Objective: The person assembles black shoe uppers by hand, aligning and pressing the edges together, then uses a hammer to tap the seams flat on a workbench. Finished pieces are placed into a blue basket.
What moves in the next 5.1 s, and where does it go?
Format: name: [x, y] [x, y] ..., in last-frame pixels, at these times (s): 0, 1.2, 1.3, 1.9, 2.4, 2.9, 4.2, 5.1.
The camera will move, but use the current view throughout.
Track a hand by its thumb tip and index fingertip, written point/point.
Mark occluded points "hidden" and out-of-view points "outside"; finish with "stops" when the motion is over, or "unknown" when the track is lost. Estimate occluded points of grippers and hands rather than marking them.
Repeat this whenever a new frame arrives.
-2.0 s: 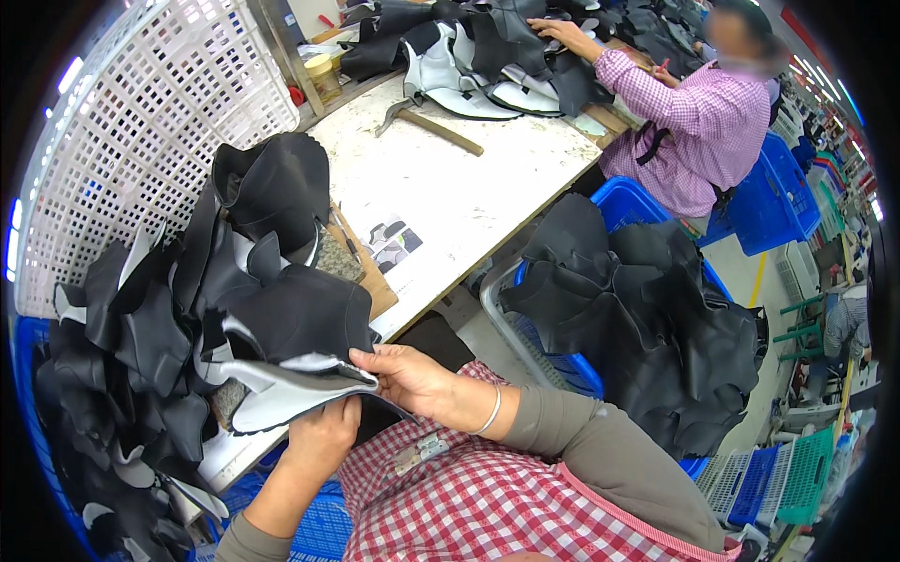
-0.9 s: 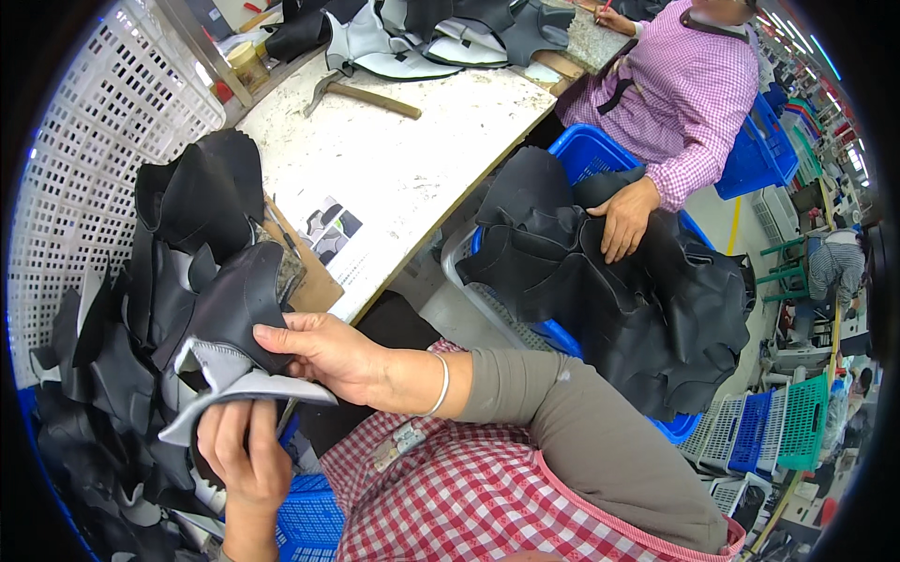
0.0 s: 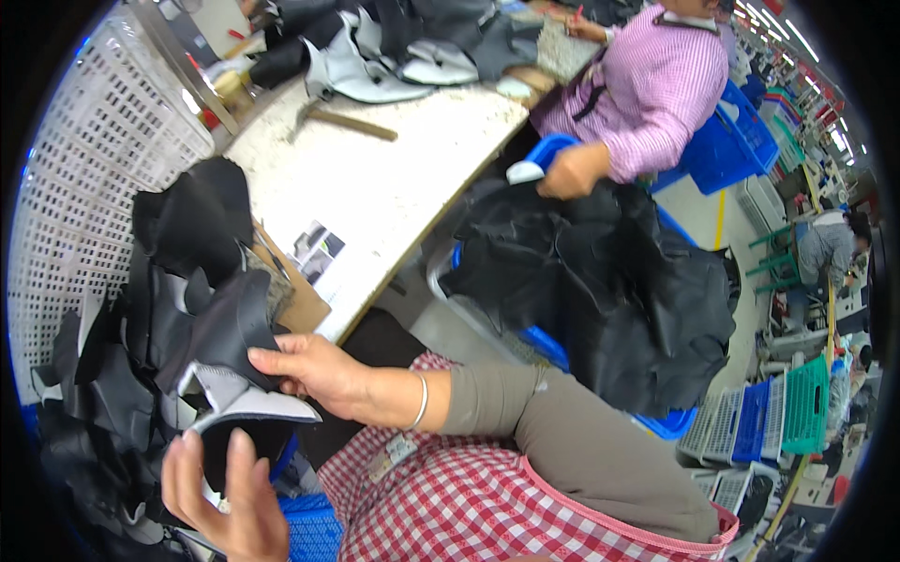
black shoe upper with white lining: [232, 365] [280, 409] [278, 402] [281, 416] [288, 398] [282, 409] [342, 413] [353, 415]
left hand: [236, 464]/[226, 436] [266, 427]/[288, 403] [258, 427]/[263, 406] [278, 440]/[265, 422] [290, 427]/[279, 404] [253, 457]/[253, 441] [374, 460]/[344, 425] [358, 440]/[359, 426]
right hand: [251, 354]/[251, 367] [257, 411]/[264, 414] [267, 403]/[275, 401] [287, 400]/[290, 397] [296, 390]/[299, 387] [306, 415]/[311, 407] [383, 441]/[371, 442] [378, 427]/[384, 418]

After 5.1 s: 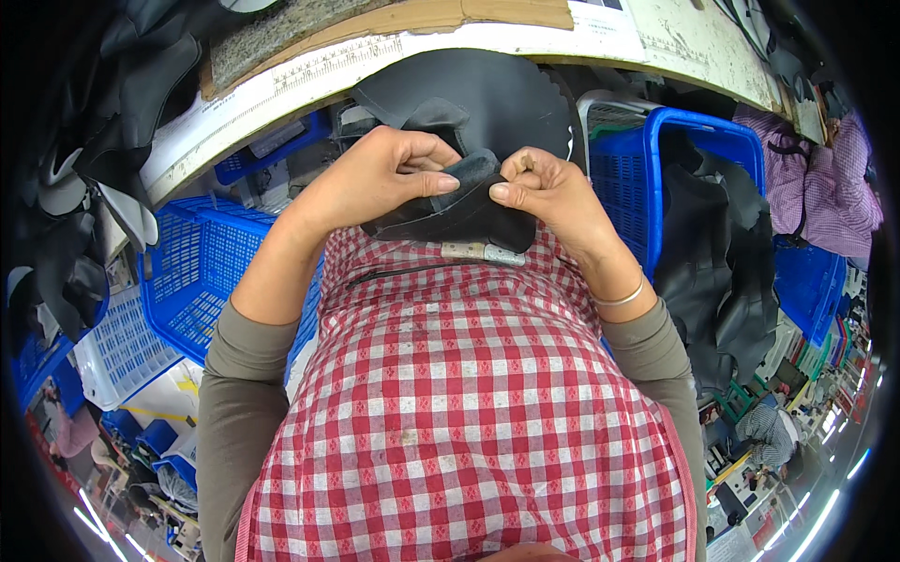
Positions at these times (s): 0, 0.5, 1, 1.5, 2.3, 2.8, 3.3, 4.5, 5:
black shoe upper with white lining: [467, 152] [447, 155] [446, 152] [446, 151] [463, 165] [503, 193] [500, 186] [495, 178] [490, 182]
left hand: [450, 185]/[460, 170] [438, 183]/[450, 162] [431, 187]/[446, 169] [430, 188]/[448, 170] [445, 157]/[450, 141] [476, 155]/[495, 153] [475, 162]/[497, 161] [473, 182]/[465, 151] [476, 183]/[469, 159]
right hand: [491, 188]/[500, 184] [467, 194]/[480, 181] [465, 188]/[485, 175] [466, 188]/[484, 174] [464, 179]/[479, 148] [540, 216]/[533, 192] [518, 207]/[520, 196] [488, 204]/[497, 166] [487, 203]/[498, 172]

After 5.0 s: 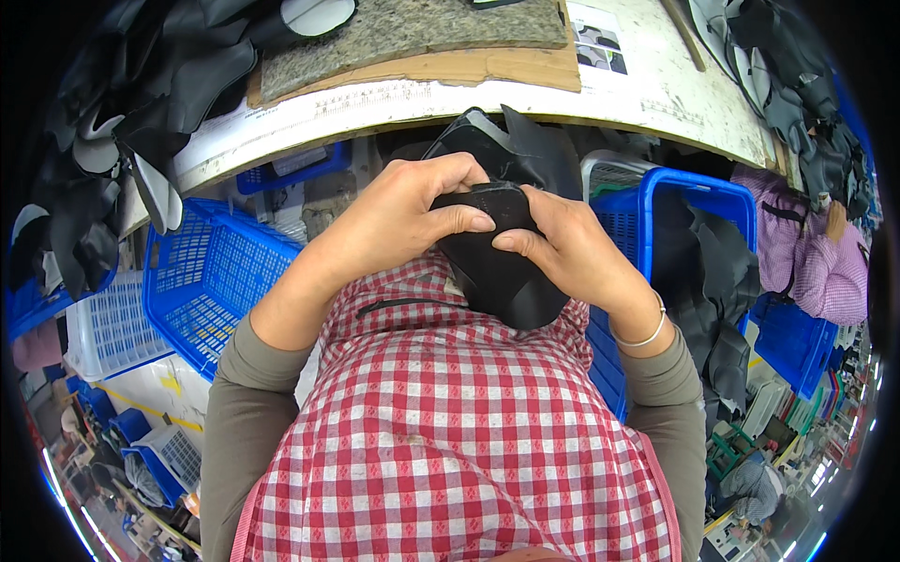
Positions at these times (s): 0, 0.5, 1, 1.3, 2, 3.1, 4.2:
black shoe upper with white lining: [499, 225] [498, 230] [511, 231] [513, 230] [395, 202] [424, 245] [443, 188]
left hand: [487, 224]/[483, 202] [486, 217]/[479, 199] [503, 204]/[487, 196] [502, 204]/[495, 196] [207, 85]/[238, 107] [473, 218]/[490, 217] [430, 221]/[434, 189]
right hand: [494, 243]/[507, 217] [497, 237]/[509, 219] [493, 232]/[511, 216] [513, 218]/[523, 226] [634, 156]/[601, 149] [508, 271]/[502, 239] [509, 231]/[495, 189]

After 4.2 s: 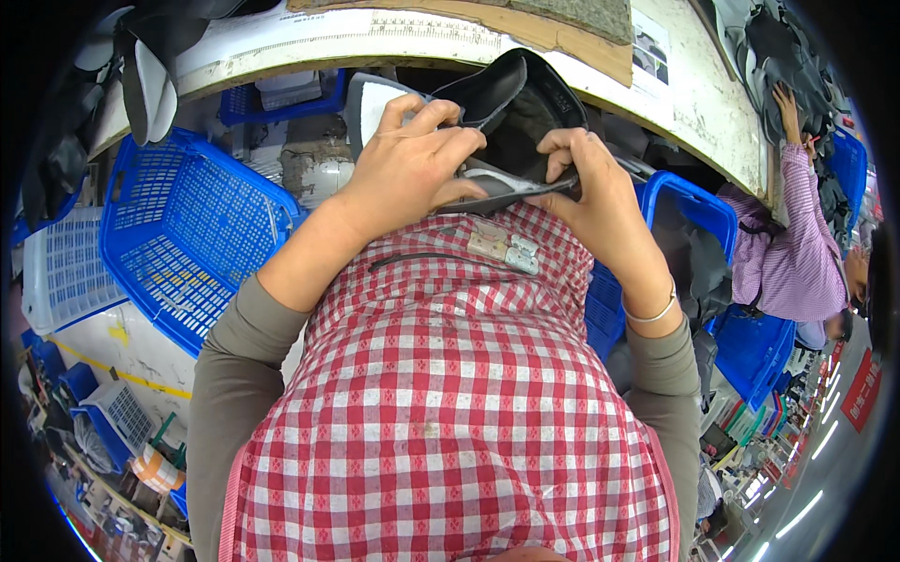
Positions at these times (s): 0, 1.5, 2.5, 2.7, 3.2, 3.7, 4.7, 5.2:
black shoe upper with white lining: [485, 140] [520, 180] [510, 182] [496, 182] [506, 178] [500, 181] [480, 170] [480, 185]
left hand: [458, 172]/[476, 139] [494, 193]/[507, 178] [449, 131]/[446, 111] [449, 206]/[467, 190] [459, 234]/[491, 229] [487, 152]/[506, 140] [471, 135]/[468, 148] [471, 162]/[475, 156]
right hand: [544, 199]/[547, 153] [520, 205]/[531, 198] [487, 164]/[470, 135] [501, 179]/[483, 157] [528, 179]/[515, 159] [511, 193]/[502, 169] [458, 180]/[461, 178] [509, 196]/[513, 184]

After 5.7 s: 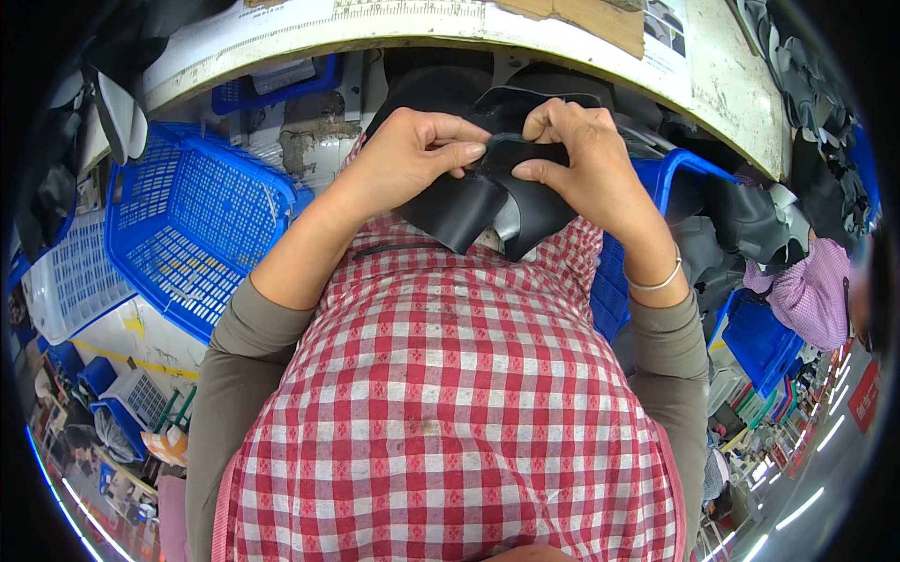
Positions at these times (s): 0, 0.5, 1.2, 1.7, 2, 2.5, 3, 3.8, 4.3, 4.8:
left hand: [480, 151]/[486, 145] [470, 131]/[481, 131] [486, 145]/[493, 139] [489, 156]/[495, 147] [466, 155]/[466, 140] [497, 171]/[504, 153] [501, 165]/[505, 153] [516, 114]/[521, 122] [506, 119]/[527, 110] [521, 136]/[529, 135]
right hand: [525, 169]/[537, 139] [526, 180]/[536, 159] [518, 163]/[535, 141] [513, 160]/[529, 139] [538, 161]/[557, 123] [531, 164]/[542, 127] [528, 163]/[539, 127] [542, 153]/[573, 146] [538, 149]/[568, 133] [544, 152]/[551, 141]

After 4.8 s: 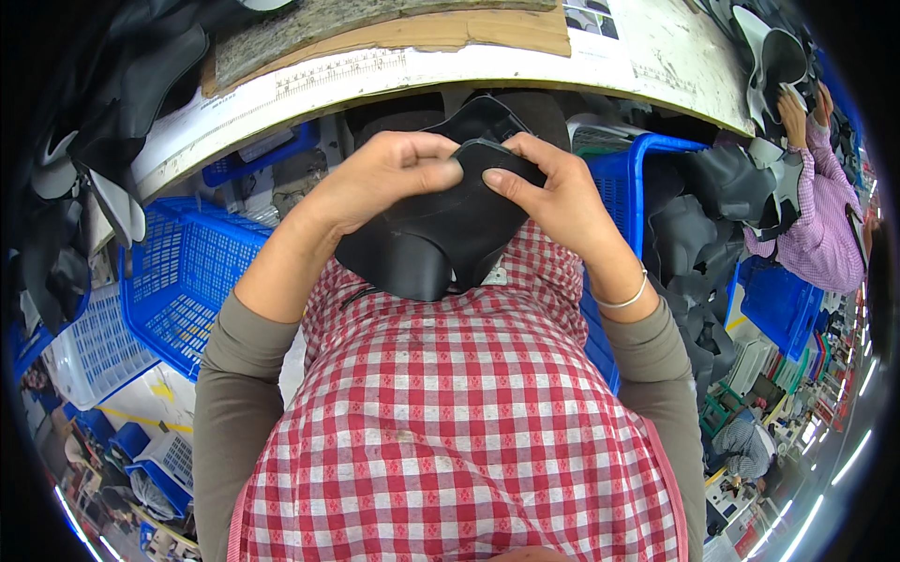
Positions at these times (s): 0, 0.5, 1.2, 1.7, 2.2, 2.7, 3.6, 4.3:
black shoe upper with white lining: [447, 211] [445, 215] [436, 214] [423, 217] [417, 213] [422, 212] [434, 206] [483, 213]
left hand: [458, 170]/[470, 166] [474, 189]/[448, 180] [444, 189]/[442, 180] [478, 161]/[474, 162] [448, 158]/[449, 165] [409, 154]/[409, 165] [427, 193]/[435, 177] [466, 207]/[470, 191]
right hand: [486, 179]/[492, 166] [481, 157]/[490, 153] [479, 200]/[486, 174] [464, 201]/[490, 163] [439, 205]/[460, 172] [403, 194]/[421, 167] [433, 182]/[448, 162] [537, 235]/[534, 206]

